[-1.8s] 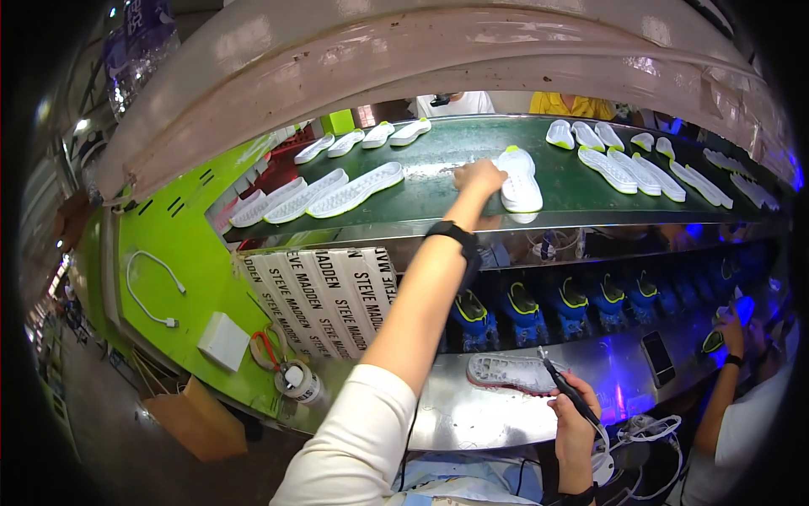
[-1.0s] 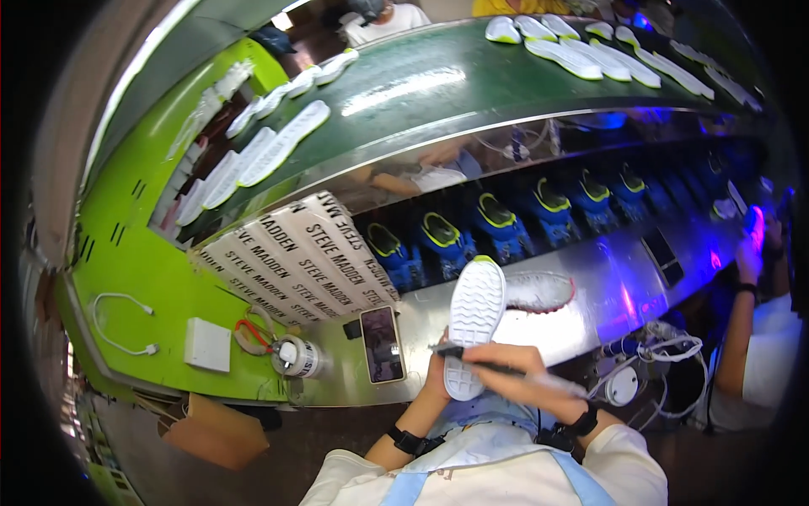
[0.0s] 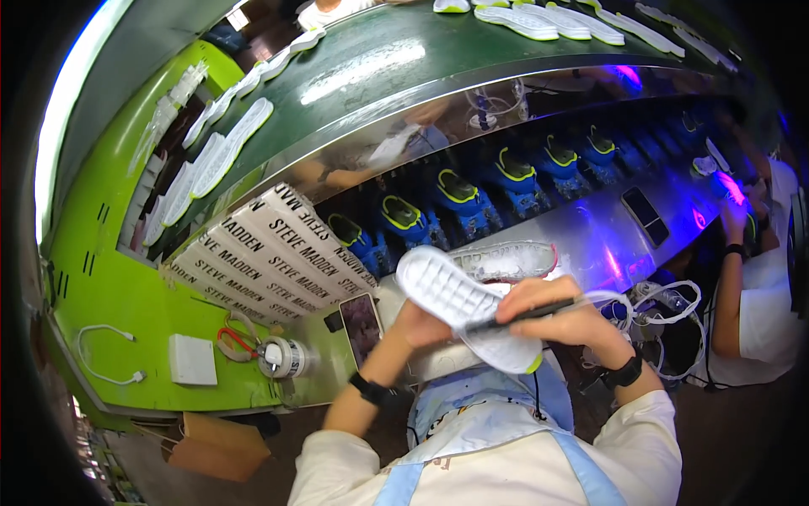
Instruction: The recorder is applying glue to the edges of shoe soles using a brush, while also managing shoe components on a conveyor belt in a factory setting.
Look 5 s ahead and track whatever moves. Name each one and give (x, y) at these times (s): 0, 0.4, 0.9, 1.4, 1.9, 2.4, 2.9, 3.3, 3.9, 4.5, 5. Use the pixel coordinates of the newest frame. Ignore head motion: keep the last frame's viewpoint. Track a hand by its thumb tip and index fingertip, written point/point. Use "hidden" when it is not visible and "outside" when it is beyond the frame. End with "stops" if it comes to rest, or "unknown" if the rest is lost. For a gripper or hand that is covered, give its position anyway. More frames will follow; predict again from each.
black glue brush with hose: (518, 316) (459, 358) (502, 344) (526, 336) (559, 302) (572, 266) (563, 275) (492, 324) (467, 342) (521, 344) (472, 339)
white sole with lime toe: (468, 309) (449, 289) (460, 276) (497, 302) (397, 196) (234, 143) stops
white sole with lime toe: (516, 22) (516, 22) (516, 22) (516, 22) (516, 22) (488, 19) (443, 40) (431, 296) (434, 286) (463, 331) (459, 295)
left hand: (442, 293)/(484, 287) (427, 286)/(461, 264) (435, 268)/(479, 255) (492, 277)/(503, 289) (383, 186)/(431, 177) (517, 48)/(508, 23) (427, 34)/(421, 32) (400, 302)/(436, 288) (404, 294)/(439, 279) (461, 303)/(481, 314) (434, 294)/(466, 274)
right hand: (515, 331)/(503, 315) (459, 362)/(445, 352) (481, 359)/(474, 361) (502, 353)/(493, 352) (569, 298)/(547, 304) (572, 276)/(572, 255) (564, 283)/(562, 266) (485, 339)/(476, 326) (463, 351)/(450, 337) (513, 355)/(499, 348) (473, 337)/(464, 326)

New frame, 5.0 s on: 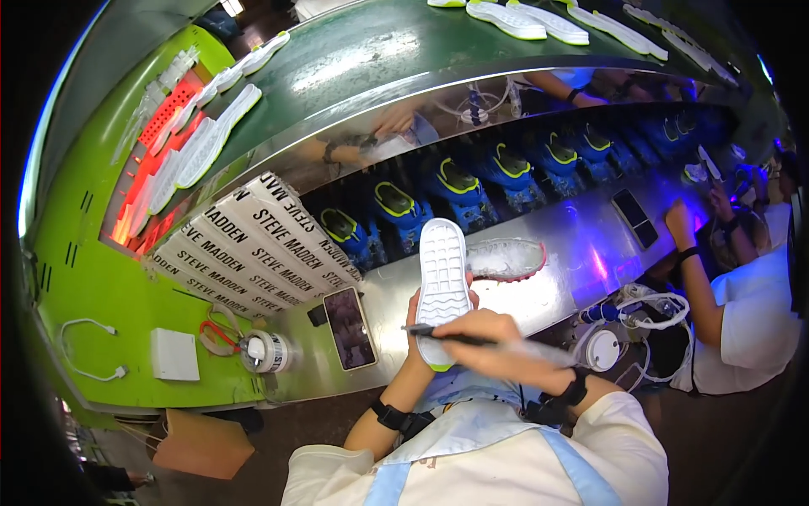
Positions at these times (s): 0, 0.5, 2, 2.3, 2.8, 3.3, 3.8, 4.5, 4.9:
black glue brush with hose: (458, 336) (476, 356) (560, 255) (578, 258) (576, 263) (485, 270) (455, 297) (478, 319) (484, 355)
white sole with lime toe: (444, 291) (435, 277) (212, 137) stops
white sole with lime toe: (506, 19) (506, 19) (506, 19) (484, 10) (435, 36) (448, 292) (429, 279) (452, 288) (436, 343)
left hand: (419, 290)/(452, 270) (413, 270)/(455, 254) (357, 55)/(393, 38) (514, 44)/(508, 15) (404, 45)/(397, 33) (422, 293)/(455, 284) (409, 281)/(440, 273) (435, 275)/(460, 273) (431, 328)/(453, 320)
right hand: (459, 335)/(449, 323) (460, 368)/(449, 361) (596, 246)/(570, 246) (578, 267)/(579, 243) (577, 274)/(575, 253) (483, 278)/(478, 261) (447, 304)/(440, 281) (472, 337)/(456, 329) (474, 367)/(457, 361)

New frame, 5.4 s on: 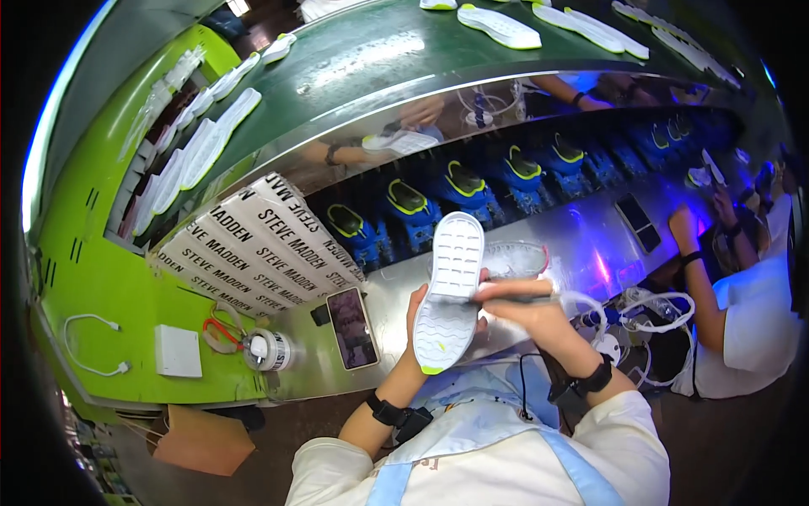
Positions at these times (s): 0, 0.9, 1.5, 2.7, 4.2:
black glue brush with hose: (493, 299) (486, 346) (520, 331) (562, 262) (540, 249)
white sole with lime toe: (449, 293) (458, 273) (479, 309) (315, 144) (201, 153)
white sole with lime toe: (498, 25) (498, 25) (498, 25) (498, 25) (405, 194)
left hand: (437, 291)/(469, 275) (435, 263)/(481, 255) (486, 286)/(499, 298) (305, 141)/(349, 107) (383, 187)/(411, 169)
right hand: (485, 311)/(477, 295) (471, 352)/(464, 355) (514, 340)/(507, 344) (607, 250)/(580, 256) (541, 259)/(535, 238)

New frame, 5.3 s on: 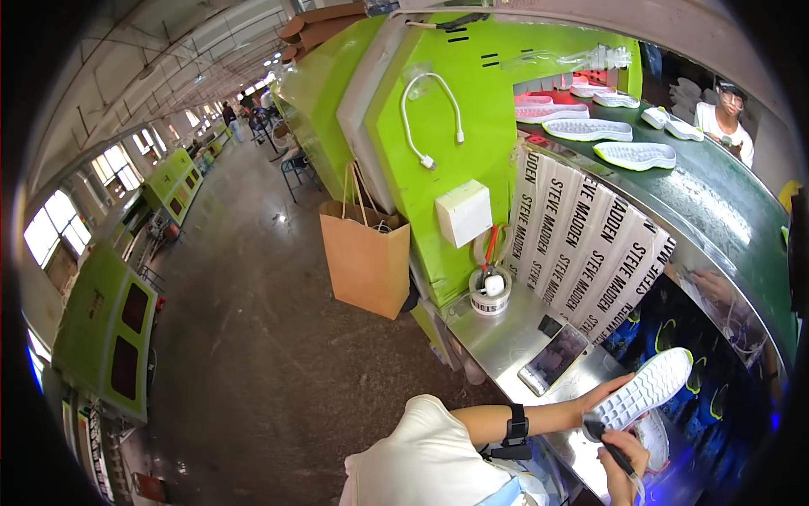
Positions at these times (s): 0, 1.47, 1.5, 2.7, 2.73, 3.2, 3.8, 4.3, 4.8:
black glue brush with hose: (616, 453) (613, 443) (598, 445) (625, 479) (627, 480) (657, 477) (680, 461) (669, 471) (646, 436)
white sole with lime toe: (638, 393) (629, 403) (631, 401) (640, 439) (637, 437) (665, 411) (655, 164) stops
white sole with lime toe: hidden hidden hidden hidden hidden hidden (789, 296) (764, 265) (608, 417)
left hand: (634, 374)/(650, 391) (617, 386)/(637, 400) (620, 386)/(639, 401) (645, 436)/(633, 448) (644, 435)/(631, 446) (668, 390)/(669, 414) unknown
right hand: (609, 452)/(612, 441) (604, 443)/(612, 433) (596, 445)/(604, 435) (620, 469)/(614, 467) (623, 470)/(618, 468) (661, 469)/(654, 464) (675, 461)/(689, 450) (664, 474)/(672, 465) (640, 431)/(647, 421)

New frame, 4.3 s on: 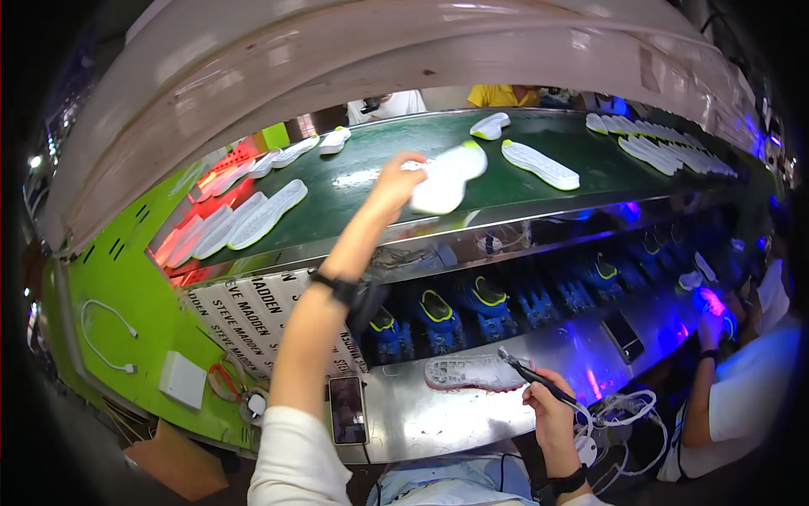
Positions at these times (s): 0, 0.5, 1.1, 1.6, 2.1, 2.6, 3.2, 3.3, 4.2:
black glue brush with hose: (537, 378) (470, 394) (446, 437) (490, 424) (456, 413) (467, 430) (498, 444) (503, 431) (528, 372)
white sole with lime toe: (447, 177) (435, 405) (439, 387) (445, 415) (429, 393) (435, 376) (473, 408) (468, 407) (266, 217)
white sole with lime toe: (541, 164) (541, 164) (541, 164) (541, 164) (541, 164) (541, 164) (541, 164) (541, 164) (512, 161)
left hand: (425, 178)/(424, 162) (407, 404)/(440, 401) (411, 381)/(442, 381) (442, 382)/(465, 403) (411, 383)/(444, 367) (420, 362)/(456, 355) (481, 388)/(491, 399) (476, 386)/(486, 396) (526, 181)/(515, 165)
right hand: (534, 385)/(535, 371) (458, 398)/(456, 385) (442, 448)/(430, 438) (481, 440)/(468, 431) (446, 424)/(442, 408) (459, 435)/(451, 435) (484, 450)/(480, 449) (492, 438)/(483, 437) (524, 388)/(529, 366)

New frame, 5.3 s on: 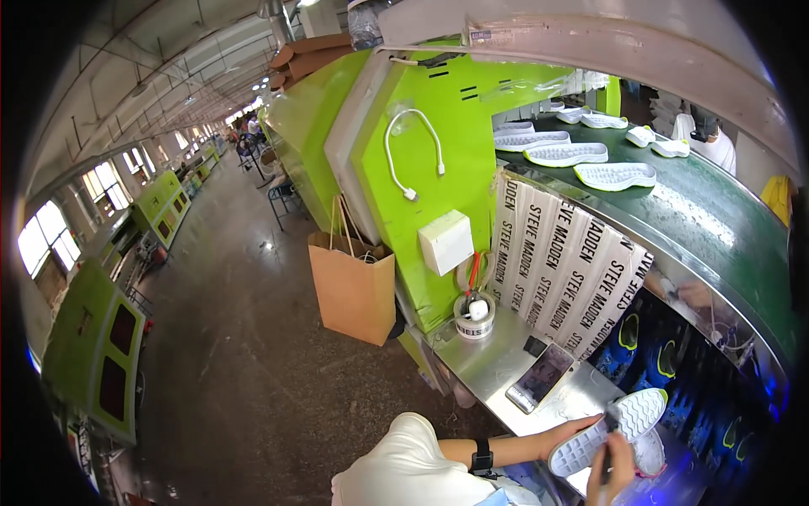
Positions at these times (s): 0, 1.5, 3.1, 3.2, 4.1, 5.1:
black glue brush with hose: (608, 449) (614, 486) (620, 480) (620, 494) outside (638, 458)
white sole with lime toe: (608, 431) (583, 454) (612, 456) (606, 452) (622, 179) (622, 179)
left hand: (600, 418)/(614, 435) (614, 433)/(608, 452) (643, 445)/(634, 456) (641, 447)/(629, 456) (675, 277)/(689, 286) unknown
right hand: (608, 448)/(616, 438) (601, 490)/(602, 479) (615, 482)/(610, 479) (612, 488)/(607, 486) outside (634, 469)/(621, 454)

